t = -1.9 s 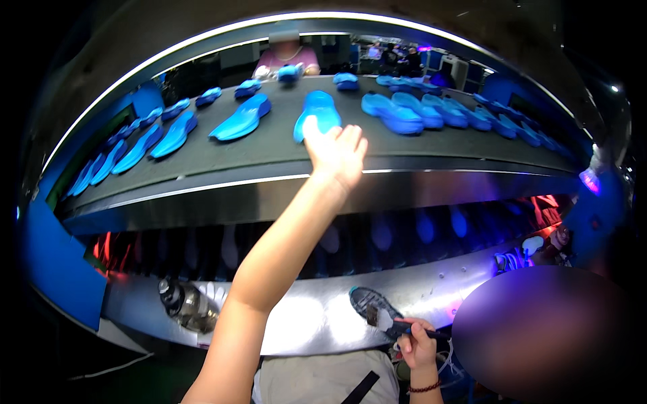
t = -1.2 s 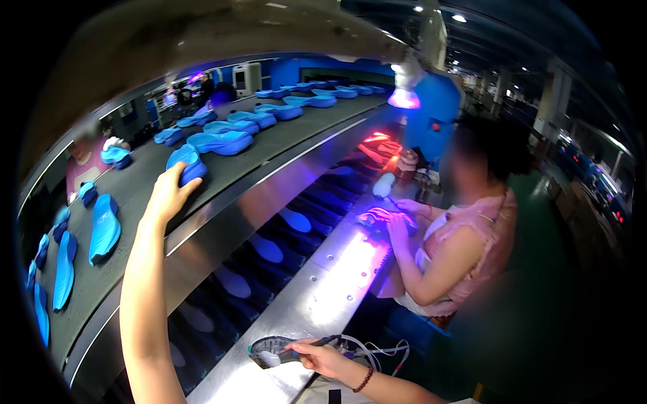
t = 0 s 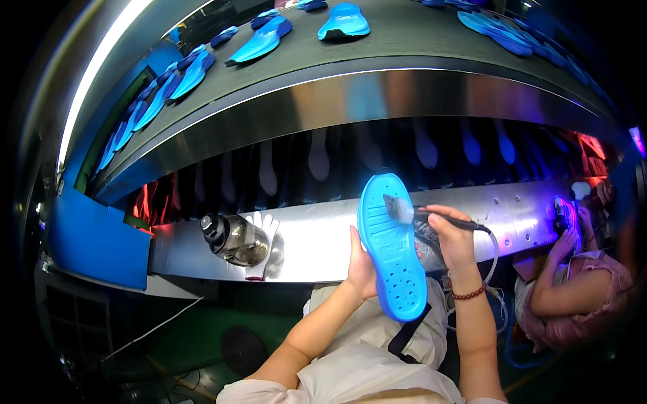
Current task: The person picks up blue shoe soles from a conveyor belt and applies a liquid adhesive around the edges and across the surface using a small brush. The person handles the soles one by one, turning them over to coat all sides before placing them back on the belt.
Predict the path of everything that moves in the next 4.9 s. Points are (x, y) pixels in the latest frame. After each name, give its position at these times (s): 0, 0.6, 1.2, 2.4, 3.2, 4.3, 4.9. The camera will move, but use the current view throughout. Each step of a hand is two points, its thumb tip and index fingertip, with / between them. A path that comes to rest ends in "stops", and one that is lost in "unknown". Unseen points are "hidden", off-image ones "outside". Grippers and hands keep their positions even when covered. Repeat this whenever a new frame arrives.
black-handled glue brush: (430, 216) (419, 268) (430, 271) (424, 290) (437, 289) (420, 302) (426, 288)
blue shoe sole: (392, 246) (375, 250) (374, 236) (401, 202) (392, 263) (361, 248) (348, 230)
left hand: (350, 227)/(410, 232) (337, 227)/(391, 228) (326, 221)/(391, 214) (354, 224)/(393, 214) (362, 240)/(387, 251) (317, 218)/(375, 213) (297, 199)/(365, 189)
right hand: (431, 218)/(427, 208) (410, 274)/(406, 260) (417, 280)/(410, 267) (421, 301)/(413, 286) (434, 299)/(426, 289) (409, 303)/(404, 295) (425, 304)/(420, 292)

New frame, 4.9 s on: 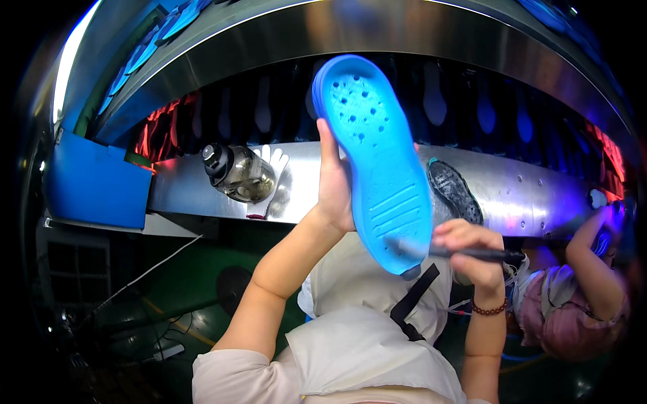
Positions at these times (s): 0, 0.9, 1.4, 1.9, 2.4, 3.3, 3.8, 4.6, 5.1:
black-handled glue brush: (453, 251) (460, 249) (457, 286) (489, 263) (481, 217) (497, 234) (495, 223) (514, 236) (474, 181)
blue shoe sole: (376, 167) (421, 131) (440, 219) (416, 221) (424, 196) outside stops
blue shoe sole: hidden hidden hidden hidden outside outside outside (421, 196) (445, 213)
left hand: (318, 125)/(400, 124) (369, 132)/(419, 135) (420, 190)/(434, 202) (404, 197)/(412, 205) (396, 177)/(417, 185) (553, 19)/outside (549, 18)/(532, 11) (408, 194)/(426, 199) (400, 174)/(455, 189)
right hand: (449, 270)/(446, 255) (439, 263)/(437, 247) (445, 286)/(438, 275) (474, 269)/(467, 252) (475, 202)/(475, 191) (503, 237)/(501, 224) (501, 222)/(495, 209) (509, 236)/(513, 220) (466, 180)/(466, 169)

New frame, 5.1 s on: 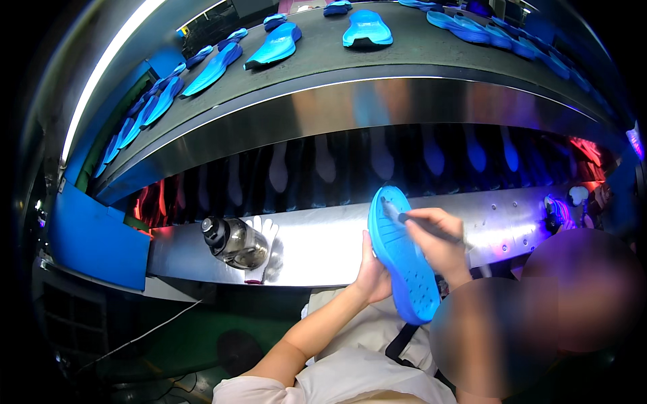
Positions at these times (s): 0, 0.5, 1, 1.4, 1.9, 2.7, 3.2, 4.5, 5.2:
black-handled glue brush: (420, 223) (437, 240) (429, 272) (421, 297) (428, 279) (442, 314) (445, 288) (429, 290) (424, 278)
blue shoe sole: (403, 255) (392, 260) (370, 234) (353, 222) (363, 207) (405, 283) (385, 267) (353, 228) (394, 201)
left hand: (361, 230)/(412, 233) (351, 232)/(406, 237) (320, 219)/(389, 214) (301, 211)/(369, 199) (310, 216)/(378, 202) (385, 261)/(401, 270) (346, 238)/(375, 249) (303, 200)/(364, 189) (345, 221)/(382, 212)
right hand: (412, 224)/(411, 215) (425, 253)/(421, 240) (420, 289)/(414, 273) (418, 299)/(414, 286) (431, 286)/(425, 270) (438, 317)/(426, 313) (444, 299)/(439, 286) (432, 305)/(426, 292) (422, 292)/(417, 277)

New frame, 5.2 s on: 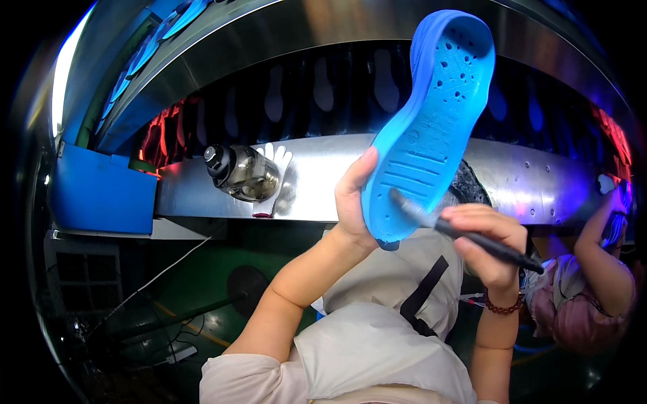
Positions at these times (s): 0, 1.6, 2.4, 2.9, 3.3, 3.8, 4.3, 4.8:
black-handled glue brush: (463, 232) (455, 226) (504, 229) (512, 215) (500, 213) (511, 211) (537, 210) (483, 156)
blue shoe sole: (430, 129) (432, 184) outside outside stops
blue shoe sole: hidden hidden hidden hidden hidden hidden (467, 134) (440, 196)
left hand: (368, 147)/(416, 141) (392, 166)/(421, 177) outside unknown
right hand: (458, 249)/(455, 229) (462, 230)/(453, 210) (511, 233)/(499, 216) (515, 212)/(507, 201) (506, 212)/(497, 203) (508, 209)/(508, 197) (536, 211)/(536, 198) (472, 155)/(468, 147)

